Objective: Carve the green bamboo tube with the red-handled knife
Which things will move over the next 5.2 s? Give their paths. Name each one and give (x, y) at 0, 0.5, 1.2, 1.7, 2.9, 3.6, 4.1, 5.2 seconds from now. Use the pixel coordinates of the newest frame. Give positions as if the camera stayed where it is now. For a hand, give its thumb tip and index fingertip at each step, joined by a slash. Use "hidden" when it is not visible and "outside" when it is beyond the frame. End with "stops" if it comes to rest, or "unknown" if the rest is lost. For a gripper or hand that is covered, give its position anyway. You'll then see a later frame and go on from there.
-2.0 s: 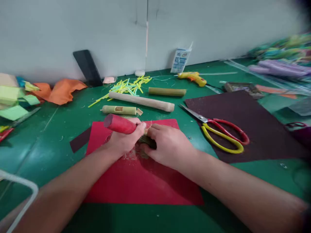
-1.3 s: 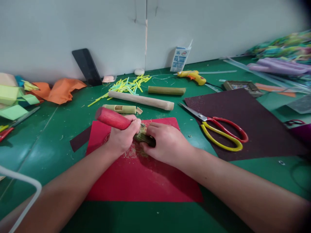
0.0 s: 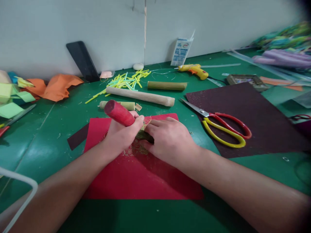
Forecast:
red-handled carving knife: (124, 116) (123, 116) (121, 118) (118, 119) (179, 114) (184, 118) (175, 114) (163, 108)
green bamboo tube: (147, 136) (147, 135) (147, 136) (146, 132) (141, 133) (141, 131) (142, 132) (146, 129)
left hand: (143, 117)/(137, 127) (142, 116)/(137, 127) (141, 122)/(133, 132) (140, 113)/(136, 126) (136, 119)/(132, 125) (139, 135)/(139, 133) (144, 135)/(143, 133) (144, 135)/(143, 128)
right hand: (144, 139)/(147, 135) (145, 139)/(145, 134) (144, 140)/(145, 138) (149, 135)/(146, 132) (156, 119)/(155, 113) (150, 114)/(153, 118) (148, 119)/(151, 125) (141, 117)/(148, 122)

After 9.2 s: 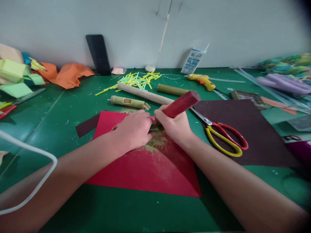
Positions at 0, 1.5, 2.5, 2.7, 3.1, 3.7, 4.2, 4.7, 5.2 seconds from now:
red-handled carving knife: (176, 108) (174, 108) (182, 111) (183, 112) (185, 112) (192, 108) (193, 108) (196, 108) (192, 112)
right hand: (156, 113)/(160, 120) (153, 113)/(159, 120) (159, 115)/(162, 122) (158, 115)/(163, 124) (161, 115)/(165, 122) (169, 114)/(176, 121) (170, 114)/(177, 121) (171, 113)/(177, 120) (168, 113)/(173, 121)

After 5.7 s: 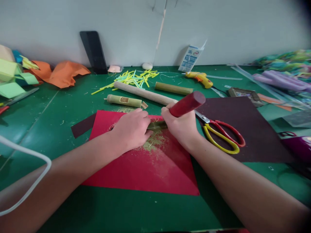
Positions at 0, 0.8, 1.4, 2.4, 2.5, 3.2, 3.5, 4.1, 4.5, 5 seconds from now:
red-handled carving knife: (182, 107) (189, 107) (188, 104) (188, 102) (187, 103) (193, 104) (190, 106) (179, 110) (174, 110) (177, 109)
right hand: (163, 111)/(170, 117) (167, 114)/(173, 122) (165, 109)/(169, 115) (166, 113)/(171, 120) (165, 113)/(171, 121) (168, 110)/(174, 118) (167, 109)/(171, 117) (154, 112)/(159, 120) (151, 112)/(156, 121) (154, 117)/(161, 125)

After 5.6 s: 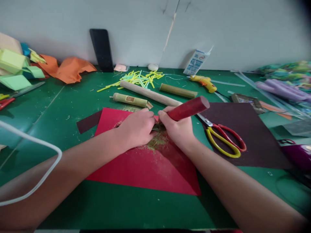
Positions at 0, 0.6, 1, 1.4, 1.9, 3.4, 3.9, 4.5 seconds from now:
red-handled carving knife: (182, 111) (181, 112) (183, 111) (181, 109) (184, 110) (188, 117) stops

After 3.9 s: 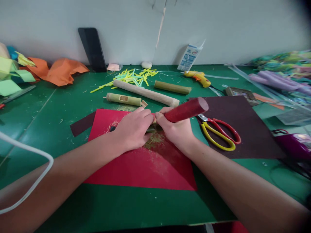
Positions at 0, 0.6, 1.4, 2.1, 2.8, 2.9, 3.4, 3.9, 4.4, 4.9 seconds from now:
red-handled carving knife: (180, 113) (180, 113) (185, 112) (191, 110) (197, 109) (198, 110) (183, 112) (179, 111) (183, 110) (182, 111)
right hand: (155, 114)/(160, 122) (155, 114)/(160, 123) (160, 113)/(167, 123) (168, 113)/(174, 122) (171, 111)/(176, 121) (170, 110)/(175, 120) (156, 114)/(160, 124) (155, 113)/(159, 122) (158, 112)/(164, 121) (157, 113)/(161, 121)

